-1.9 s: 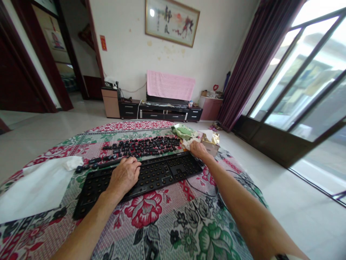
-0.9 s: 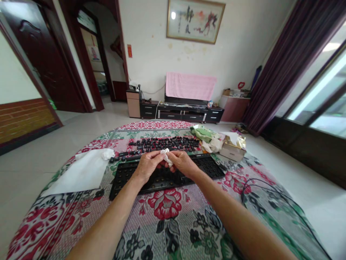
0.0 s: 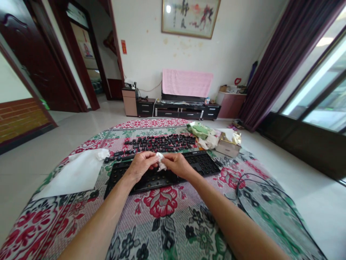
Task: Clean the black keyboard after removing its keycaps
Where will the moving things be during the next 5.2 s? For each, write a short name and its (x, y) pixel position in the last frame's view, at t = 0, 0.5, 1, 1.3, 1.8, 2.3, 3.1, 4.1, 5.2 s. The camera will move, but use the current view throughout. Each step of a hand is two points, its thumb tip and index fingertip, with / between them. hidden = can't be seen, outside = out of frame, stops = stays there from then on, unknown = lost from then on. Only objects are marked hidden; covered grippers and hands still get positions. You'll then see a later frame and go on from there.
large crumpled white wipe: (161, 161) (164, 159) (161, 163) (162, 161) (161, 161) (159, 164) (160, 164) (223, 148) hidden
left hand: (160, 158)/(160, 159) (157, 161)/(161, 159) (156, 163)/(159, 161) (161, 164)/(161, 160) (151, 156)/(152, 153) (147, 151)/(151, 147) (158, 159)/(160, 156) (168, 161)/(174, 157) (168, 162)/(174, 160)
right hand: (162, 160)/(159, 163) (166, 154)/(163, 158) (161, 162)/(159, 161) (163, 158)/(163, 160) (165, 155)/(163, 158) (165, 157)/(162, 157) (165, 158)/(163, 158) (227, 152)/(222, 150) (205, 146)/(209, 144)

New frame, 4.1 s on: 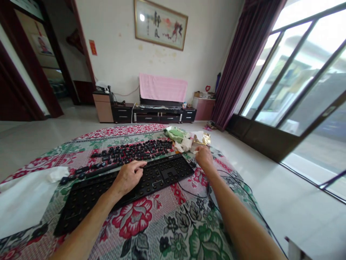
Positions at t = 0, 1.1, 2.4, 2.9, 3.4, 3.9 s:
large crumpled white wipe: (195, 149) hidden hidden hidden (202, 160) (202, 160)
small white wipe: hidden hidden hidden (184, 147) (187, 144) (174, 144)
left hand: (142, 170)/(149, 164) (142, 171)/(149, 168) (141, 171)/(148, 169) (141, 171)/(148, 170) (140, 172)/(148, 170) (132, 164)/(138, 161)
right hand: (199, 153)/(195, 151) (181, 149)/(185, 146) (184, 151)/(185, 151) (185, 151)/(186, 152) (191, 142)/(189, 149) (178, 143)/(176, 146)

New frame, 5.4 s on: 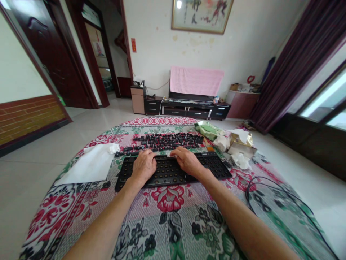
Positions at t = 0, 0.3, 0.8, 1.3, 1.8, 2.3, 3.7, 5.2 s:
small white wipe: (171, 155) (157, 156) (165, 155) (165, 155) (166, 155) (166, 154) (153, 151) (166, 156)
left hand: (154, 158)/(156, 156) (153, 159)/(154, 159) (154, 158)/(154, 158) (154, 158)/(155, 157) (152, 158)/(154, 156) (143, 158)/(143, 156) (142, 159)/(143, 157) (149, 158)/(149, 156)
right hand: (177, 156)/(170, 155) (161, 157)/(157, 159) (171, 155)/(165, 156) (169, 157)/(165, 157) (169, 156)/(165, 157) (173, 156)/(163, 156) (159, 151)/(155, 153) (171, 156)/(164, 157)

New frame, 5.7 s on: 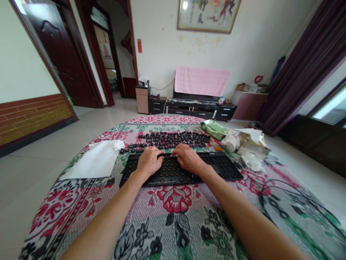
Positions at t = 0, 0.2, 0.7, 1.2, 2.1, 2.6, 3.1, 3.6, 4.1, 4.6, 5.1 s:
small white wipe: (174, 155) (179, 155) (175, 154) (177, 153) (183, 154) (186, 154) (189, 153) (187, 153) (183, 153) (183, 152) (177, 153)
right hand: (180, 156)/(172, 156) (184, 155)/(180, 156) (179, 155)/(172, 155) (177, 154)/(173, 151) (186, 154)/(182, 154) (187, 154)/(184, 155) (189, 154)/(186, 155) (188, 154)/(185, 156) (187, 154)/(179, 152) (183, 153)/(179, 149) (180, 154)/(175, 154)

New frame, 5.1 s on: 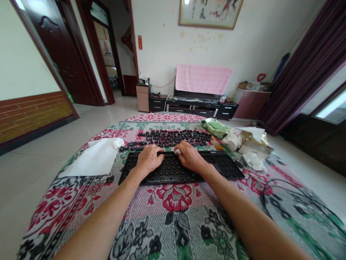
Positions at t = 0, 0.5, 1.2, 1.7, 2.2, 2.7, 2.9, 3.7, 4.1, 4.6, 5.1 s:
small white wipe: (177, 152) (192, 152) (191, 152) (187, 152) (191, 149) (183, 151) (185, 149) (181, 154) stops
left hand: (162, 155)/(163, 152) (162, 155)/(163, 153) (162, 155)/(163, 152) (162, 155)/(163, 152) (162, 155)/(163, 152) (162, 155)/(163, 152) (162, 155)/(163, 152) (162, 155)/(164, 152) (162, 155)/(163, 152) (167, 154)/(167, 151) (173, 155)/(172, 155)
right hand: (180, 152)/(175, 153) (195, 153)/(190, 152) (193, 151)/(190, 151) (190, 154)/(184, 153) (194, 150)/(188, 146) (188, 150)/(183, 147) (190, 149)/(185, 146) (185, 155)/(180, 155) (183, 156)/(180, 154) (181, 154)/(180, 153) (182, 153)/(181, 154)

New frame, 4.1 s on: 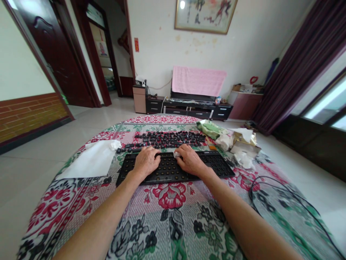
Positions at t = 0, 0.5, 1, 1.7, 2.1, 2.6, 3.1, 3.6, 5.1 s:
small white wipe: (177, 154) (177, 154) (177, 153) (179, 153) (177, 153) (179, 153) (192, 143) (195, 146) (187, 152)
left hand: (159, 155)/(160, 153) (163, 154)/(163, 152) (169, 155)/(168, 156) stops
right hand: (178, 157)/(175, 155) (177, 154)/(175, 154) (178, 154)/(176, 154) (183, 153)/(180, 156) (180, 153)/(178, 155) (183, 152)/(179, 154) (195, 144)/(190, 144) (198, 149)/(193, 145) (191, 153)/(187, 151)

